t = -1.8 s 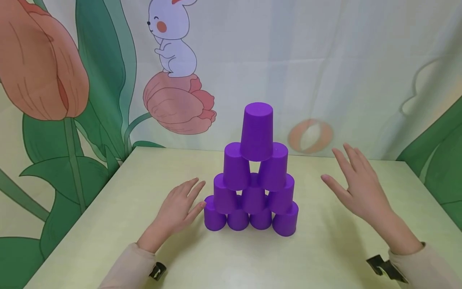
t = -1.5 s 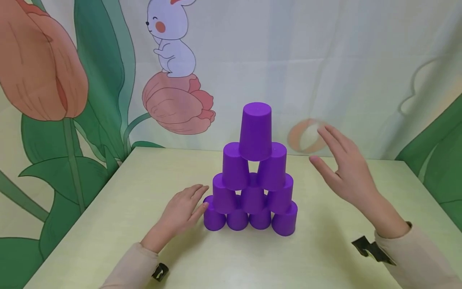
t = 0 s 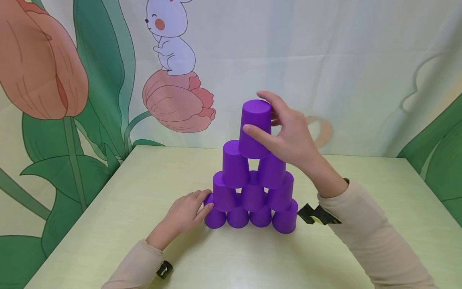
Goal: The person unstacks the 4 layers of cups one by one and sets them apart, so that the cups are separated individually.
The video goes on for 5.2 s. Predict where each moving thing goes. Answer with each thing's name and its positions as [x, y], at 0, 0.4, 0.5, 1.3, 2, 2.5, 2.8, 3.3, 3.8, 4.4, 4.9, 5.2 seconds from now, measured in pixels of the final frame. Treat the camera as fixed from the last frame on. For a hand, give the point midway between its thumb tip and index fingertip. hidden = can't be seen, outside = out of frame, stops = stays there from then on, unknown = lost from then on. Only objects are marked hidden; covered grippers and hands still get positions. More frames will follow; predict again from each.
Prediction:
purple plastic cup: [256, 129] [258, 128] [263, 128] [330, 139] [334, 164] [332, 175] [334, 179] [339, 184] [339, 187] [342, 191] stops
right hand: [251, 114] [254, 114] [258, 114] [320, 123] [323, 151] [320, 164] [322, 167] [326, 172] [325, 176] [327, 173] [334, 161] [333, 158]

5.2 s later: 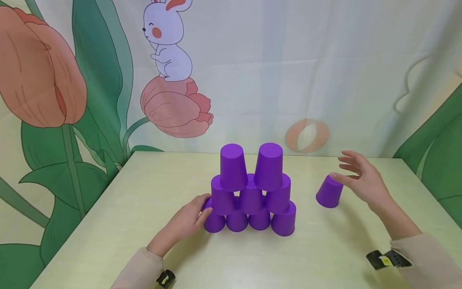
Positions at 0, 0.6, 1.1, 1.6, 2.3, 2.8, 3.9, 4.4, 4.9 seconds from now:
purple plastic cup: [269, 166] [269, 166] [269, 166] [269, 166] [268, 167] [276, 168] [320, 168] [343, 168] [366, 170]
right hand: [329, 159] [312, 157] [294, 155] [278, 155] [267, 156] [274, 157] [316, 157] [338, 159] [359, 161]

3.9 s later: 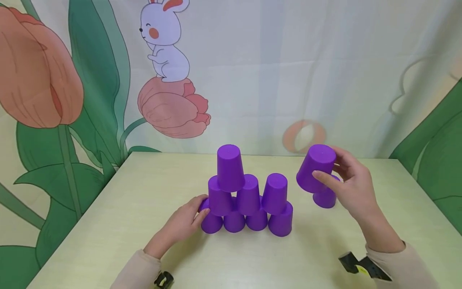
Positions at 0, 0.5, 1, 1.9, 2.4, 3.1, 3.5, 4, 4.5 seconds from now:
purple plastic cup: [316, 169] [339, 168] [360, 170] [363, 176] [361, 183] [353, 191] stops
right hand: [312, 157] [334, 160] [355, 161] [359, 167] [357, 173] [350, 181] [347, 184] [352, 179] [351, 174]

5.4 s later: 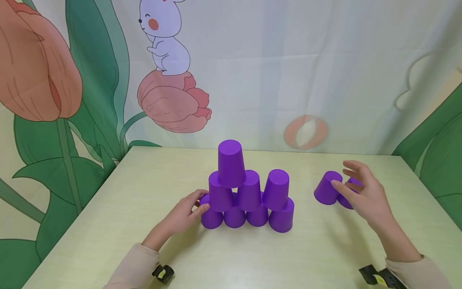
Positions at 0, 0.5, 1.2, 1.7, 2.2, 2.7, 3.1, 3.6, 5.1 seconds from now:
purple plastic cup: [231, 164] [231, 164] [231, 164] [231, 164] [231, 164] [230, 164] [231, 164] [237, 166] [280, 186]
right hand: [330, 168] [307, 165] [275, 161] [255, 157] [243, 154] [231, 153] [229, 155] [234, 157] [278, 176]

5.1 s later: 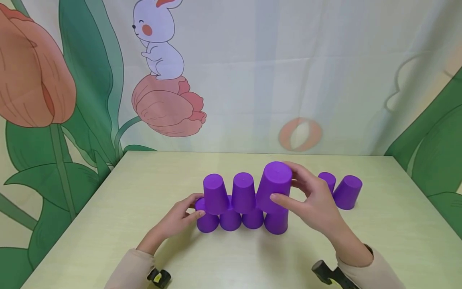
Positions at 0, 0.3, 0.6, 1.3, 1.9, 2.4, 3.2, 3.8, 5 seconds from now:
purple plastic cup: [274, 187] [285, 190] [296, 194] [319, 200] [334, 204] [349, 206] [372, 200] [380, 197] [372, 192]
right hand: [271, 178] [280, 180] [292, 184] [314, 188] [328, 191] [342, 191] [364, 187] [370, 185] [365, 185]

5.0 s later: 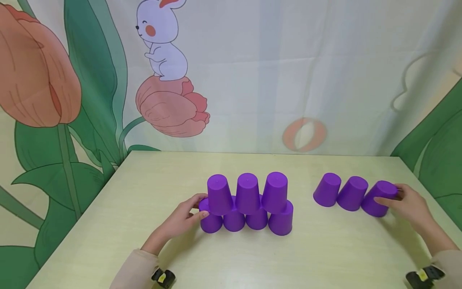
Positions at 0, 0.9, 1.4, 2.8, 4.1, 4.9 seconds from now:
right hand: [372, 188] [376, 182] [371, 179] [334, 182] [301, 185] [279, 187]

